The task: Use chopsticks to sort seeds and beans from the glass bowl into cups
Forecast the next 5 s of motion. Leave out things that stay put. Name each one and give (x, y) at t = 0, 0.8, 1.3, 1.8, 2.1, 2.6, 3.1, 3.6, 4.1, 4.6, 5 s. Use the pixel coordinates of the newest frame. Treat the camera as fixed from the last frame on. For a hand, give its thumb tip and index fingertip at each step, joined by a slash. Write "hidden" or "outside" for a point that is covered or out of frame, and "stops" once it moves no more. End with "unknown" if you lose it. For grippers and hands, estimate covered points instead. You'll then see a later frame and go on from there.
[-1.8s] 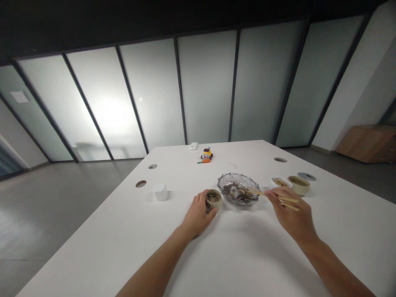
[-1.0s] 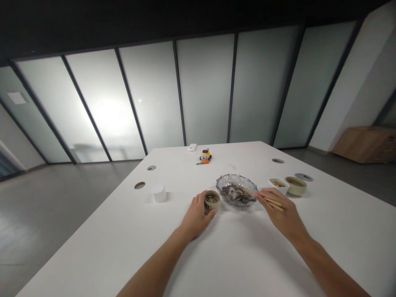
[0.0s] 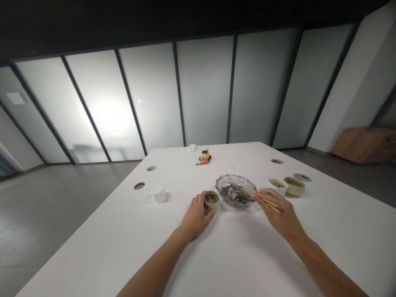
right hand: (255, 197)/(251, 199) (256, 196)/(253, 198) (265, 189)/(259, 194) (257, 194)/(254, 197) (257, 195)/(254, 197) (267, 188)/(261, 192) (259, 193)/(255, 196) (253, 196)/(250, 199) (251, 198)/(248, 200) (258, 192)/(254, 196) (259, 194)/(252, 198)

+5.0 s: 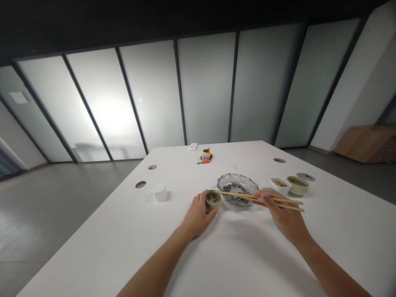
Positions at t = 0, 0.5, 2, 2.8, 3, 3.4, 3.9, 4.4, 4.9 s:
pair of wooden chopsticks: (260, 200) (259, 203) (262, 200) (254, 199) (254, 200) (253, 199) (267, 190) (265, 195) (262, 198)
right hand: (262, 193)/(254, 197) (253, 199)/(249, 203) (258, 195)/(253, 199) (252, 196)/(247, 198) (252, 196)/(246, 195) (249, 196)/(245, 199) (275, 185)/(268, 189) (266, 189)/(260, 193) (257, 195)/(254, 198)

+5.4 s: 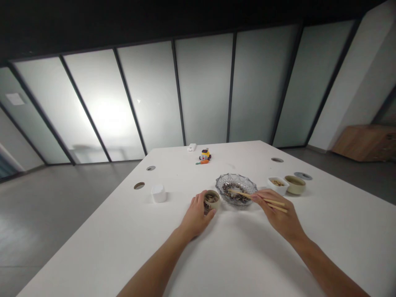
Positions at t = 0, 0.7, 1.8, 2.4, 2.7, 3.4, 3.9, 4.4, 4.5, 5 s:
right hand: (254, 196)/(251, 198) (263, 189)/(257, 195) (250, 198)/(247, 201) (252, 196)/(249, 199) (251, 197)/(248, 201) (256, 195)/(252, 198) (254, 198)/(248, 203) (259, 196)/(255, 201) (257, 196)/(254, 200) (254, 197)/(251, 200)

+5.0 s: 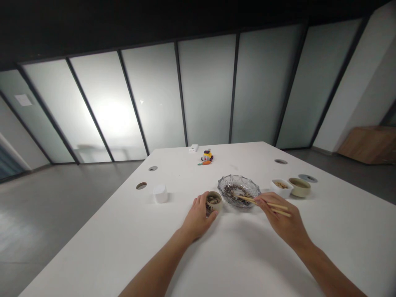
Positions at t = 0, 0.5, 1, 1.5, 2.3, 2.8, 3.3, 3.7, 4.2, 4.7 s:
right hand: (257, 199)/(254, 202) (256, 200)/(252, 203) (259, 198)/(256, 200) (269, 193)/(260, 197) (266, 196)/(265, 203) (264, 197)/(261, 200) (260, 198)/(256, 201) (262, 198)/(258, 198) (257, 200)/(254, 201) (256, 200)/(253, 201)

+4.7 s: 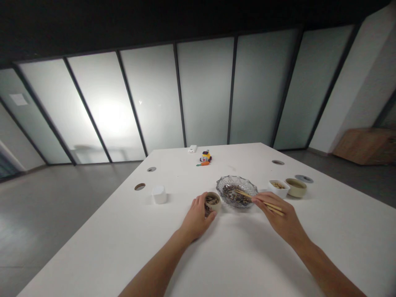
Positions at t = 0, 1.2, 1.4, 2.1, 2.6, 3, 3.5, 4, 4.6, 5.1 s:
pair of wooden chopsticks: (260, 201) (261, 200) (260, 201) (262, 201) (263, 199) (265, 201) (261, 202) (263, 199) (270, 198) (248, 177)
right hand: (254, 200)/(251, 202) (257, 198)/(254, 200) (256, 198)/(253, 201) (258, 198)/(255, 201) (263, 194)/(256, 197) (264, 197)/(257, 199) (256, 200)/(253, 202) (265, 193)/(257, 197) (271, 191)/(263, 194) (237, 163)/(244, 175)

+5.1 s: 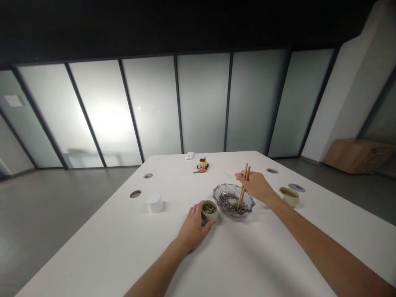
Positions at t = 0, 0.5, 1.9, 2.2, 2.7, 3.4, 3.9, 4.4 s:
pair of wooden chopsticks: (244, 186) (263, 198) (251, 204) stops
right hand: (233, 172)/(240, 183) (253, 191)/(252, 198) (250, 196)/(245, 203) (248, 199)/(244, 204) stops

